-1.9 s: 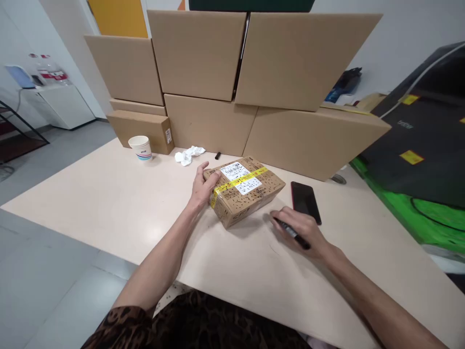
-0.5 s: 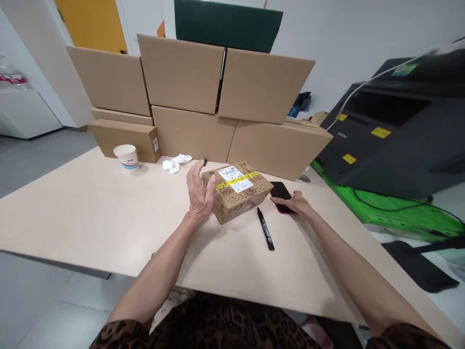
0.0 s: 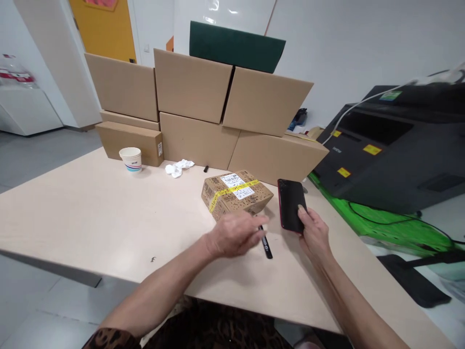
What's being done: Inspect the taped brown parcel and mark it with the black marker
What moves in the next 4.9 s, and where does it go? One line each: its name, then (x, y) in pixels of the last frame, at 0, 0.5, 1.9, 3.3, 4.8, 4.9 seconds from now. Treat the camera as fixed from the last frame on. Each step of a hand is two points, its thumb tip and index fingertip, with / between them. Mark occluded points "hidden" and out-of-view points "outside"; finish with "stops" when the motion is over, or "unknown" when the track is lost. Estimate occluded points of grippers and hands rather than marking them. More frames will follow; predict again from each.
brown parcel with yellow tape: (237, 196) (237, 196) (237, 196) (237, 196) (231, 187) (232, 186)
black smartphone with red edge: (292, 206) (268, 211) (269, 207) (285, 209) (296, 205) (296, 205)
left hand: (260, 230)/(268, 220) (270, 225)/(254, 210) (274, 229)/(272, 218) (287, 256)/(288, 254) (205, 175)/(204, 172) (202, 172)/(206, 171)
right hand: (295, 206)/(295, 206) (276, 214)/(280, 201) (280, 205)/(281, 198) (275, 212)/(297, 206) (273, 190)/(258, 190) (273, 189)/(259, 187)

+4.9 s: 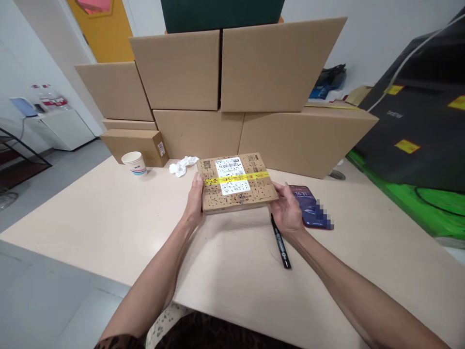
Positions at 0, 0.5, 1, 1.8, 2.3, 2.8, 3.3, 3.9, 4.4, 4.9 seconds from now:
brown parcel with yellow tape: (236, 183) (240, 174) (234, 179) (233, 165) (238, 169) (235, 170) (247, 173) (233, 165) (247, 165) (246, 162)
left hand: (198, 172)/(207, 168) (186, 166)/(203, 163) (187, 170)/(208, 183) (204, 176)/(209, 170) (223, 191)/(216, 171) (204, 176)/(207, 176) (205, 177)/(214, 175) (189, 173)/(192, 159) (230, 201)/(224, 174) (223, 199)/(216, 166)
right hand: (288, 184)/(270, 182) (304, 172)/(285, 162) (284, 154)/(268, 166) (276, 163)/(262, 167) (265, 169)/(259, 169) (281, 161)/(271, 157) (283, 160)/(276, 157) (266, 171)/(263, 172) (257, 177)/(250, 178) (267, 165)/(255, 171)

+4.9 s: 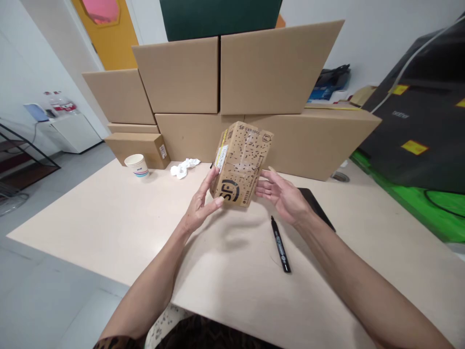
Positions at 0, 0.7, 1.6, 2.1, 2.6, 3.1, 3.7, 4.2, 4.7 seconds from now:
brown parcel with yellow tape: (242, 165) (232, 183) (244, 177) (237, 174) (242, 172) (251, 186) (236, 188) (221, 174) (212, 177)
left hand: (221, 201)/(215, 168) (228, 207)/(223, 178) (244, 220)/(224, 175) (237, 207)/(214, 169) (239, 213)/(224, 173) (234, 209)/(214, 166) (221, 192)/(220, 170) (194, 176)/(192, 180) (198, 174)/(191, 183)
right hand: (266, 168)/(254, 173) (260, 172)/(251, 175) (302, 157)/(278, 151) (268, 171)/(255, 169) (259, 176)/(250, 169) (278, 167)/(270, 158) (270, 176)/(259, 164) (241, 193)/(241, 178) (241, 194)/(241, 187)

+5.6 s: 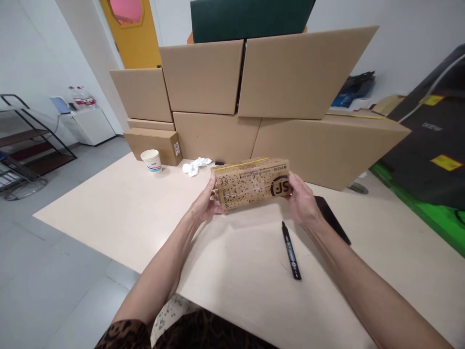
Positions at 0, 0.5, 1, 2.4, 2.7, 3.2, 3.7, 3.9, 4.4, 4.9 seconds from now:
brown parcel with yellow tape: (251, 184) (251, 177) (256, 170) (251, 193) (251, 192) (257, 181) (247, 187) (246, 186) (248, 183) (243, 193)
left hand: (214, 171)/(227, 184) (206, 169)/(224, 177) (231, 191)/(216, 167) (228, 192)/(220, 168) (227, 191)/(218, 166) (236, 210)/(217, 162) (233, 196)/(217, 166) (223, 185)/(215, 170) (217, 177)/(221, 177) (209, 173)/(217, 180)
right hand: (288, 174)/(279, 173) (301, 169)/(286, 165) (294, 171)/(288, 168) (292, 168)/(288, 180) (290, 171)/(285, 180) (296, 180)/(289, 181) (296, 196)/(288, 198) (290, 202)/(284, 205) (292, 202)/(282, 203) (285, 205)/(279, 201)

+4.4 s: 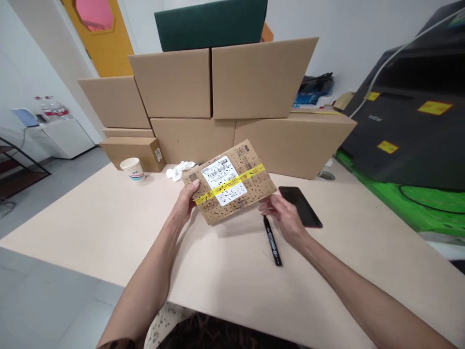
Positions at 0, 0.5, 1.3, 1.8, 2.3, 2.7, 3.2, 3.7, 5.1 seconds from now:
brown parcel with yellow tape: (229, 182) (226, 193) (233, 200) stops
black marker: (272, 240) (272, 240) (272, 240) (285, 262) (275, 257) (327, 225) (305, 188) (292, 185) (311, 190)
left hand: (198, 180)/(204, 180) (191, 177)/(202, 183) (208, 188)/(199, 178) stops
right hand: (270, 196)/(262, 198) (264, 199)/(260, 197) (270, 215)/(262, 217) (286, 236)/(275, 243) (298, 247)/(289, 255) (295, 231)/(293, 230) (276, 185)/(283, 194) (268, 184)/(275, 193) (281, 186)/(287, 196)

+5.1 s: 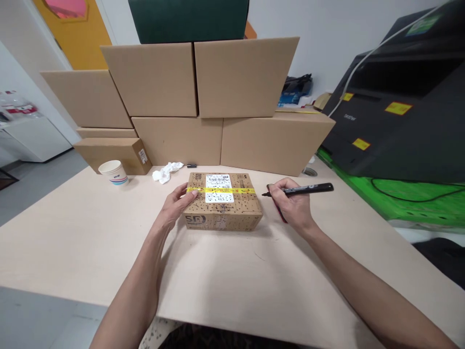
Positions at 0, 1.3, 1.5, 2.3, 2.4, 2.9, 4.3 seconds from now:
black marker: (298, 190) (289, 224) (279, 239) (273, 247) stops
black smartphone with red edge: (282, 214) (282, 214) (282, 214) (282, 201) (282, 201) (289, 197) (271, 222)
left hand: (199, 190)/(195, 182) (199, 190)/(196, 183) (200, 190)/(195, 182) (196, 187)/(187, 178) (192, 185)/(182, 174) (220, 220)/(217, 204) (250, 232)/(238, 203)
right hand: (270, 186)/(275, 195) (275, 217)/(270, 215) (278, 229)/(262, 228) (273, 204)/(294, 191) (273, 204)/(294, 191) (287, 188)/(288, 186) (262, 221)/(258, 200)

